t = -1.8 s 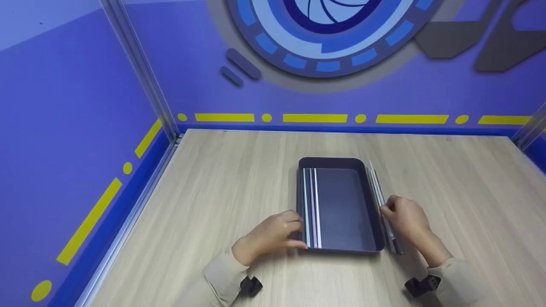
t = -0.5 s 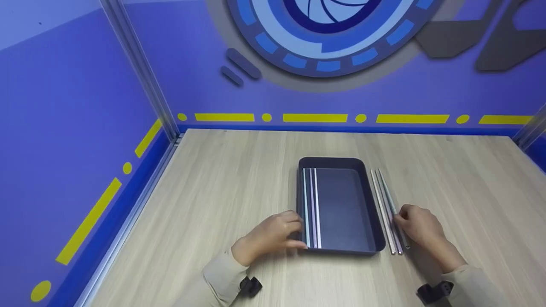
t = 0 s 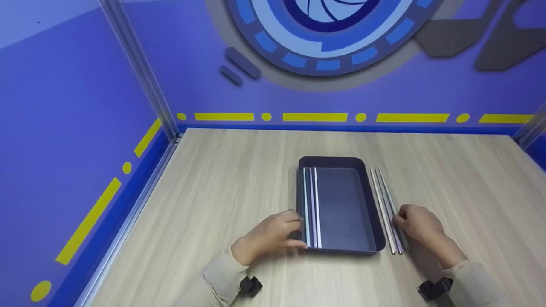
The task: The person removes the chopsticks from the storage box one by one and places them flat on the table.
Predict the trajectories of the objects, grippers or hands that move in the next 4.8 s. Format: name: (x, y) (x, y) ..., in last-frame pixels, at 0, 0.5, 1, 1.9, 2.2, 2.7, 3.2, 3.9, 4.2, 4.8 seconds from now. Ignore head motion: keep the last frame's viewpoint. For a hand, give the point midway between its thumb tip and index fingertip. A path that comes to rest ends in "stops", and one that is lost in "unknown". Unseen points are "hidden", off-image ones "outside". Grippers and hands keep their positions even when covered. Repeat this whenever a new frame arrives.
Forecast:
right hand: (401, 223) (401, 224) (401, 222) (395, 209) (392, 206) (385, 204) (371, 207) (353, 212) (346, 215) (332, 220)

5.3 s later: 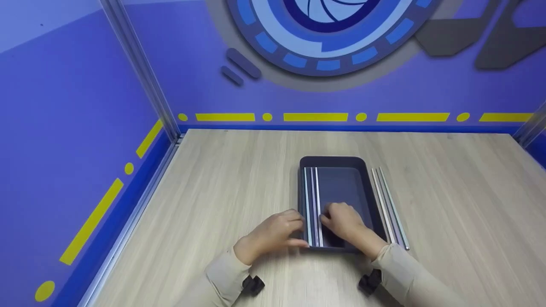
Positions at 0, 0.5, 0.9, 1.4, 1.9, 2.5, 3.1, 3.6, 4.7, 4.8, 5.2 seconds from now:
pinkish white chopstick: (318, 206) (318, 206) (318, 207) (319, 206) (320, 207) (323, 206) (332, 202) (343, 199) (363, 194) (365, 195) (371, 194)
right hand: (328, 221) (324, 221) (324, 221) (324, 221) (325, 221) (329, 219) (339, 214) (350, 211) (371, 207) (373, 207) (379, 206)

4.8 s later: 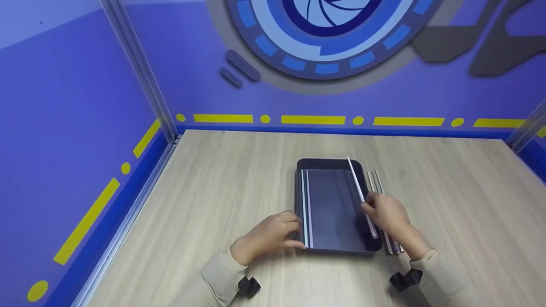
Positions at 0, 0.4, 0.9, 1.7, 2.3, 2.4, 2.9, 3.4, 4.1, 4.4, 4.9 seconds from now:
pinkish white chopstick: (362, 197) (368, 197) (378, 199) (391, 207) (394, 210) stops
right hand: (369, 209) (375, 209) (383, 211) (398, 219) (401, 223) (401, 224) (402, 225) (401, 225) (404, 225) (404, 222) (401, 217)

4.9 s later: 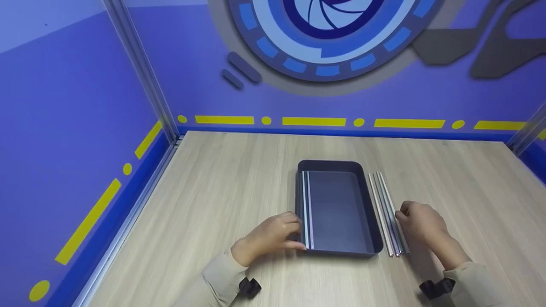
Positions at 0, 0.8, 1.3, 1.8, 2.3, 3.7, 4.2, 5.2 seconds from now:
right hand: (402, 219) (398, 215) (394, 214) (389, 211) (376, 210) (333, 221) (321, 227) (316, 227)

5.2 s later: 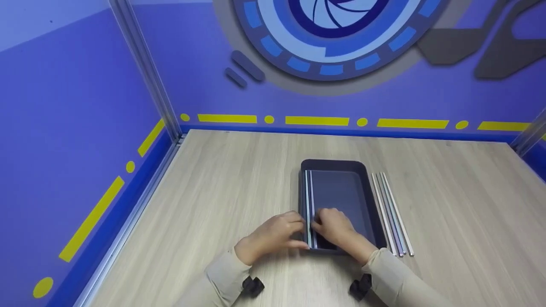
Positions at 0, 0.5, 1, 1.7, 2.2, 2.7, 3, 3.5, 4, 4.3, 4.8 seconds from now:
lavender chopstick: (313, 209) (313, 209) (314, 210) (321, 208) (325, 205) (331, 200) (335, 200) (345, 199) (355, 198) (360, 197) (366, 196)
right hand: (319, 226) (318, 226) (320, 226) (327, 223) (331, 220) (338, 215) (343, 214) (352, 211) (362, 210) (367, 209) (373, 208)

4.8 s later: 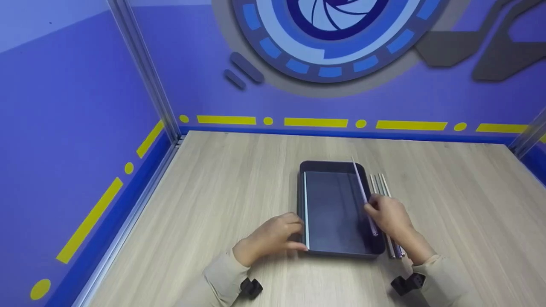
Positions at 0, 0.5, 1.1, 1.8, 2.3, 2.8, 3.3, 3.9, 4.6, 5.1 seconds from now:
lavender chopstick: (364, 198) (374, 197) (385, 200) (396, 208) (400, 212) stops
right hand: (371, 210) (380, 211) (389, 212) (402, 219) (407, 226) (408, 229) (410, 230) (410, 230) (412, 226) (409, 220)

